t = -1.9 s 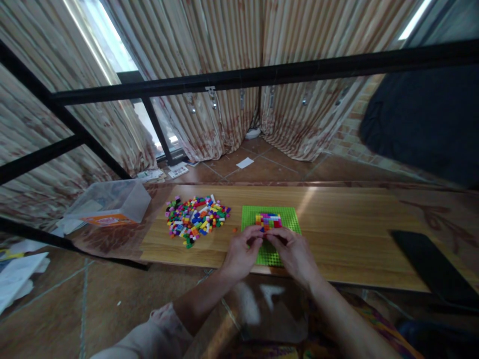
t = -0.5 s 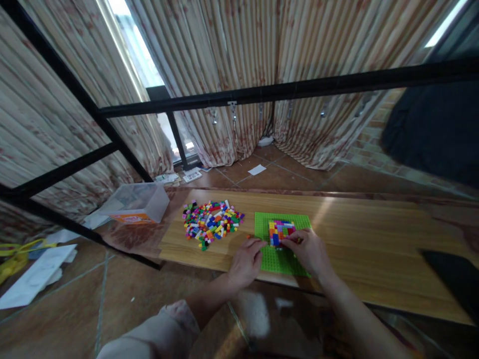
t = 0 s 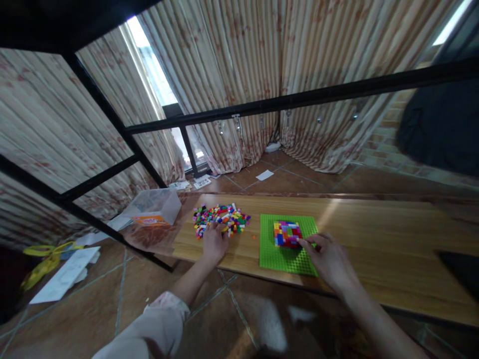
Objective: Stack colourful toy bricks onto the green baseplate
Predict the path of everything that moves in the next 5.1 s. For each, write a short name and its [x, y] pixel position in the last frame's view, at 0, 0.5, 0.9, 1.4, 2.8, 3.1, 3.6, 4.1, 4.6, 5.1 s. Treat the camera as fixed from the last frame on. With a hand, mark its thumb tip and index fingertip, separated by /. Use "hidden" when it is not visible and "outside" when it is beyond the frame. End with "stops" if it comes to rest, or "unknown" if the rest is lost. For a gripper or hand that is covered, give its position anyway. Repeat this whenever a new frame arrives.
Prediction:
long white toy brick: hidden hidden hidden hidden hidden hidden hidden [234, 230] [251, 235] [279, 256]
left hand: [225, 233]/[228, 227] [228, 227]/[233, 225] [287, 240]/[291, 238] [294, 240]/[298, 243] [247, 253]/[252, 239] [230, 247]/[233, 240] [234, 236]/[232, 228] [232, 235]/[235, 227] [251, 238]/[256, 237] [281, 259]/[283, 254]
right hand: [301, 236]/[304, 248] [304, 239]/[303, 246] [308, 239]/[305, 244] [307, 241]/[304, 245] [316, 251]/[310, 247] [307, 252]/[303, 254] [303, 254]/[300, 257] [300, 253]/[297, 258] [292, 252]/[286, 250] [287, 256]/[282, 259]

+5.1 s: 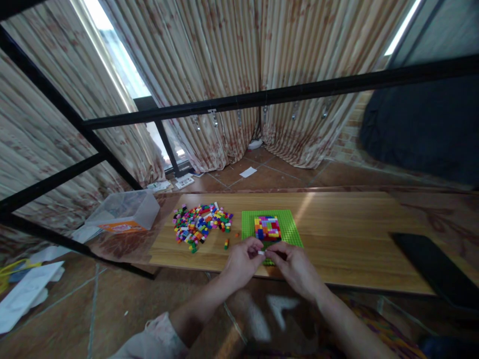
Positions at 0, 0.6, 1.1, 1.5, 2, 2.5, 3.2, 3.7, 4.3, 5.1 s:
small white toy brick: hidden [283, 236] [276, 236] [272, 236] [271, 235] hidden hidden hidden hidden hidden
long white toy brick: [260, 253] [253, 252] [238, 241] [242, 246] [246, 248] [269, 242] [267, 237] stops
left hand: [263, 256]/[264, 251] [252, 255]/[254, 252] [238, 243]/[239, 240] [241, 247]/[244, 237] [247, 249]/[250, 242] [268, 244]/[273, 238] [256, 234]/[256, 226] [263, 234]/[256, 223] [249, 235]/[246, 224] [222, 244]/[227, 239]
right hand: [268, 252]/[263, 256] [286, 234]/[284, 237] [282, 235]/[280, 237] [278, 234]/[280, 237] [276, 232]/[280, 237] [275, 242]/[272, 240] [273, 236]/[269, 236] [271, 235]/[271, 235] [280, 231]/[280, 232] [294, 239]/[292, 242]

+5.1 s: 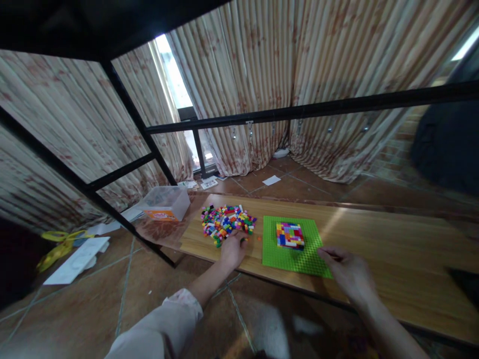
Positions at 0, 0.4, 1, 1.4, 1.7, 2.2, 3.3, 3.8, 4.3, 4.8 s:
multicoloured brick cluster: hidden hidden hidden hidden [224, 233] [278, 248] hidden [270, 249] [238, 233] hidden
white toy brick: hidden hidden hidden hidden hidden [278, 253] [279, 260] [286, 252] [279, 263] [268, 252]
left hand: [245, 243]/[249, 239] [217, 233]/[221, 229] [216, 240]/[217, 232] [220, 237]/[222, 237] [227, 231]/[225, 235] [272, 253]/[271, 248] [278, 248]/[281, 254] [271, 238]/[270, 243] [242, 233]/[242, 228] [241, 239]/[243, 226]
right hand: [320, 250]/[317, 253] [317, 252]/[315, 255] [312, 253]/[311, 258] [310, 254]/[309, 259] [308, 255]/[307, 258] [281, 255]/[278, 254] [276, 256]/[281, 258] [286, 251]/[289, 253] [278, 259]/[282, 261] [266, 251]/[270, 250]

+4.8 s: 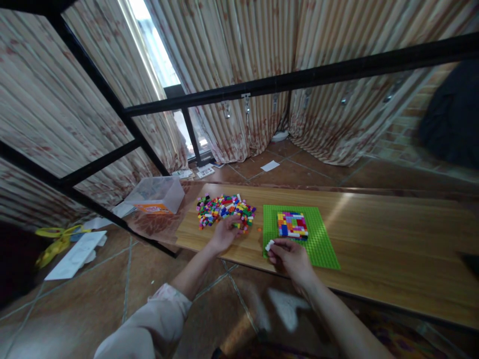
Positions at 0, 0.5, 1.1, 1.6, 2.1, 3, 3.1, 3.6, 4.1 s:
white toy brick: [269, 245] [249, 230] [249, 230] [249, 230] [249, 230] [249, 230] [249, 230] hidden hidden
green, yellow and orange brick strip: [242, 229] [240, 227] [260, 249] hidden hidden hidden hidden hidden hidden
small yellow brick piece: hidden hidden hidden hidden hidden hidden hidden [255, 229] [271, 240]
left hand: [240, 231]/[242, 217] [246, 233]/[248, 224] [264, 254]/[263, 254] [264, 247]/[263, 250] [239, 225]/[244, 218] [231, 218]/[231, 217] [231, 215]/[230, 216] [254, 226]/[255, 230] [271, 238]/[270, 240]
right hand: [267, 244]/[272, 243] [257, 244]/[258, 238] [262, 248]/[259, 252] [263, 251]/[260, 246] [266, 253]/[260, 251] [265, 256]/[258, 255] [265, 256]/[258, 256] [268, 242]/[266, 232] [269, 245]/[267, 243]

